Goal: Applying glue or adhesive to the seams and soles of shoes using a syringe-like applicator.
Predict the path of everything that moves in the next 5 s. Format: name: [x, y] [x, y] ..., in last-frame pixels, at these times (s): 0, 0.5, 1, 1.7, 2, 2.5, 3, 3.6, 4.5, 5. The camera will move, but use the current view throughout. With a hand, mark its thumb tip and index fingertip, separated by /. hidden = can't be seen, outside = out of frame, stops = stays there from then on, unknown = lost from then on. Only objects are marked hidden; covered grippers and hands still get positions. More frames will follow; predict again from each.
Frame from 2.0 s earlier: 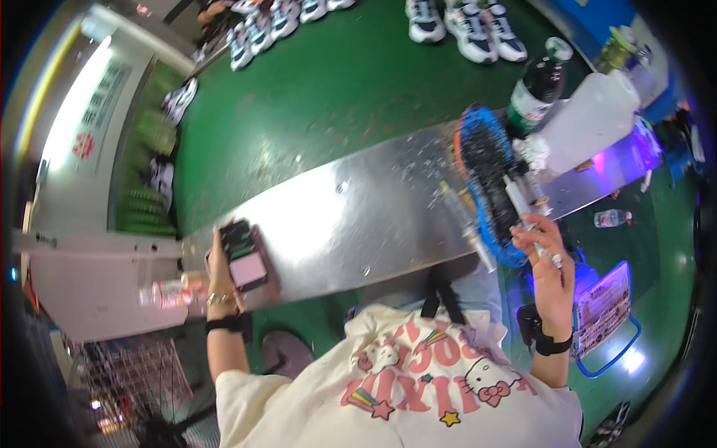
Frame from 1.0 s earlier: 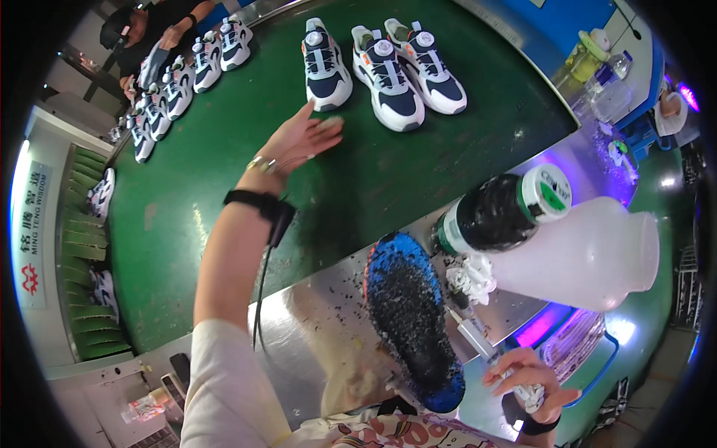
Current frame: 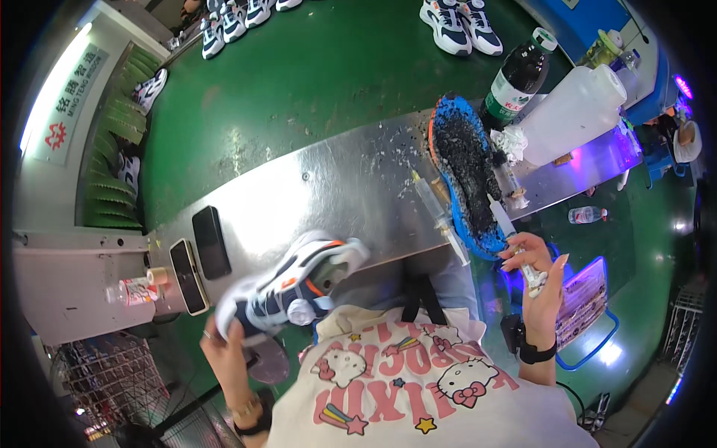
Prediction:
glue syringe with wrapped plunger: [510, 233] [504, 213] [463, 209] [415, 204] [404, 209] [398, 218] [391, 241] [401, 261] [402, 266] [396, 247]
white and navy sneaker: [289, 289] [347, 212] [346, 199] [324, 199] [315, 206] [311, 211] [302, 213] [307, 227] [309, 213] [305, 203]
left hand: [237, 323]/[232, 313] [367, 179]/[363, 136] [357, 182]/[360, 122] [260, 122]/[288, 100] [260, 122]/[283, 108] [270, 113]/[278, 106] [265, 112]/[275, 107] [265, 108]/[279, 108] [269, 125]/[285, 136] [246, 163]/[258, 164]
right hand: [564, 253]/[509, 269] [609, 260]/[511, 281] [583, 218]/[516, 299] [500, 198]/[462, 260] [494, 206]/[437, 262] [466, 216]/[437, 264] [471, 230]/[432, 284] [479, 244]/[436, 309] [474, 271]/[436, 318] [448, 264]/[418, 290]

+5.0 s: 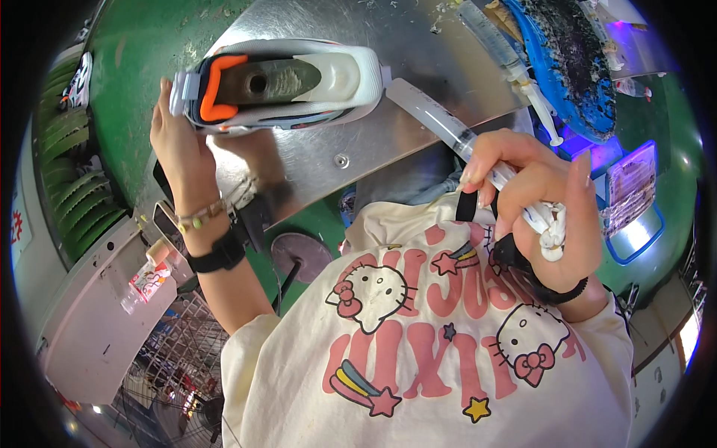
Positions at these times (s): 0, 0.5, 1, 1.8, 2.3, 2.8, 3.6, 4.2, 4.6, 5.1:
glue syringe with wrapped plunger: [454, 134] [444, 147] [454, 156] [456, 185] [494, 209] [543, 241] [607, 236] [621, 202] [606, 179] [630, 160]
white and navy sneaker: [280, 87] [285, 137] [313, 154] [327, 168] [349, 164] [362, 156] [391, 126] [373, 84] [321, 33] [293, 34]
left hand: [166, 86]/[187, 75] [204, 210]/[221, 195] [291, 250]/[295, 216] [355, 274]/[369, 198] [420, 266]/[436, 199] [447, 249]/[462, 247] [482, 180]/[505, 113] [493, 102]/[496, 22] [447, 3]/[476, 7] outside/[481, 6]
right hand: [572, 180]/[507, 220] [586, 160]/[504, 233] [596, 168]/[507, 243] [623, 198]/[523, 288] [657, 247]/[557, 325] [671, 296]/[581, 365] unknown

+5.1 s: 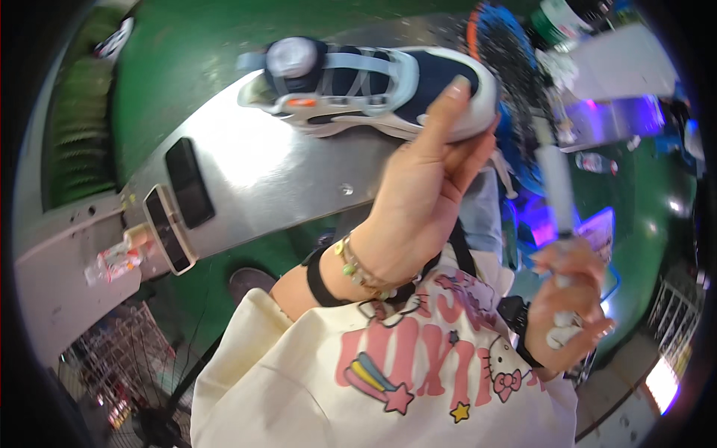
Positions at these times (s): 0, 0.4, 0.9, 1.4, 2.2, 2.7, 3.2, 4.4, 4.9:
glue syringe with wrapped plunger: [558, 196] [564, 171] [560, 123] [569, 128] [581, 134] [580, 150] [559, 169] [540, 168] [487, 146]
white and navy sneaker: [367, 90] [201, 24] [155, 59] stops
white and navy sneaker: hidden outside outside outside outside [333, 45] [300, 204] [419, 96] [357, 110]
left hand: [460, 88]/[476, 100] [212, 29]/[220, 32] unknown
right hand: [612, 330]/[538, 304] [595, 274]/[541, 246] [610, 176]/[559, 180] [616, 169]/[591, 137] [624, 179]/[584, 190] [596, 191]/[564, 195] [580, 202]/[547, 216] [668, 229]/[592, 285] [592, 174]/[540, 232]

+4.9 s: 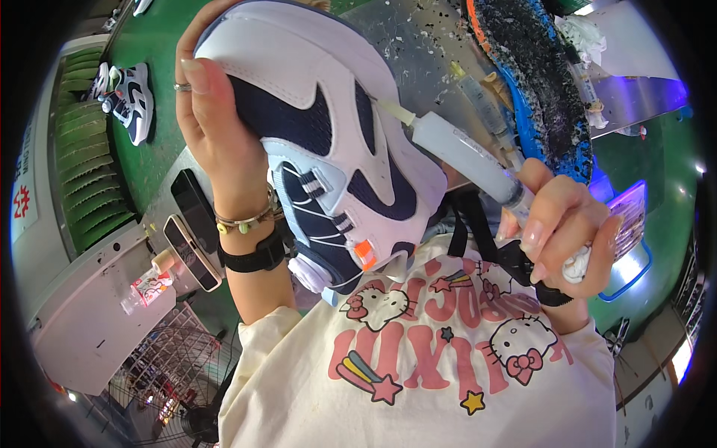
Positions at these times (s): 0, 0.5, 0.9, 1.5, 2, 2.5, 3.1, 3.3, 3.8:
glue syringe with wrapped plunger: [484, 170] [469, 185] [475, 208] [485, 228] [486, 223] [478, 202] [463, 212] [465, 217] [483, 223]
white and navy sneaker: [325, 140] [330, 140] [324, 152] [323, 157] [328, 141] [313, 131] [328, 183] [340, 190] [370, 208]
left hand: [150, 83]/[201, 16] [166, 66]/[222, 20] [177, 48]/[230, 21] [181, 48]/[232, 31] [221, 47]/[264, 51] [207, 116]/[231, 109] [255, 254]/[276, 239] [295, 270]/[301, 244] [364, 303]/[369, 246]
right hand: [621, 215]/[548, 277] [590, 215]/[524, 274] [592, 230]/[526, 291] [586, 252]/[530, 301] [581, 257]/[526, 296] [570, 219]/[507, 277] [558, 235]/[494, 273] [561, 236]/[497, 274] [568, 239]/[510, 273]

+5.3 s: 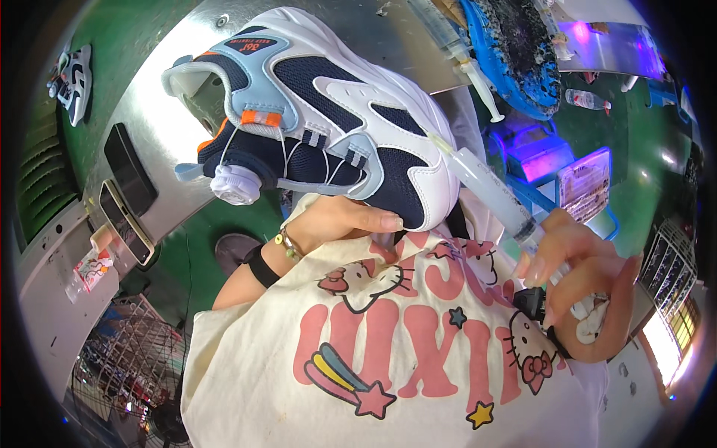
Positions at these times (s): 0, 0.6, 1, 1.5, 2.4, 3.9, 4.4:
glue syringe with wrapped plunger: [504, 207] [551, 226] [586, 197] [604, 140] [620, 73] [565, 3] [601, 53]
white and navy sneaker: [325, 123] [348, 107] [379, 60] outside outside [79, 68] [79, 68]
left hand: [385, 227]/[395, 187] [428, 192]/[444, 190] [453, 122]/[466, 66] [480, 42]/[488, 13] [378, 61]/[427, 38] unknown
right hand: [643, 247]/[557, 330] [658, 302]/[569, 349] [680, 290]/[598, 350] unknown

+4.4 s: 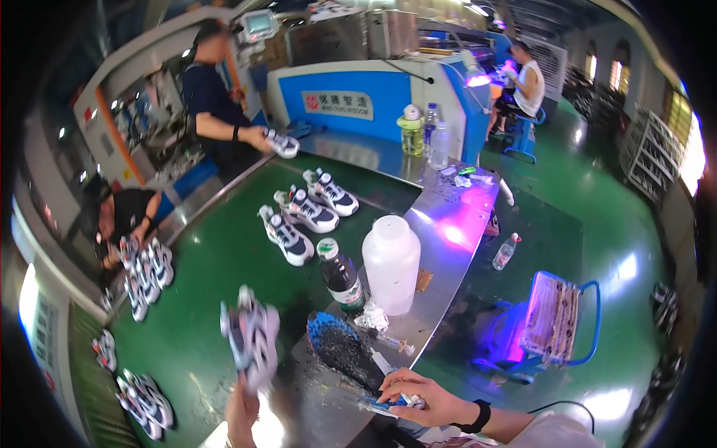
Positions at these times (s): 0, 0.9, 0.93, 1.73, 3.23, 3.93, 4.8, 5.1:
glue syringe with wrapped plunger: [390, 373] [367, 413] [361, 418] [351, 424] [351, 436] [362, 432] [337, 437] [341, 439]
white and navy sneaker: [252, 338] [295, 441] [295, 443] [282, 446] [286, 436] [287, 432] outside outside
left hand: [232, 378]/[240, 370] [260, 437]/[240, 416] [265, 435]/[245, 413] [282, 445]/[261, 404] [206, 401]/[215, 388] [216, 400]/[233, 397] outside outside
right hand: [395, 409]/[385, 399] [432, 420]/[388, 441] [444, 417]/outside [412, 416]/outside [395, 415]/outside [398, 424]/[410, 447] [370, 424]/outside [372, 426]/outside

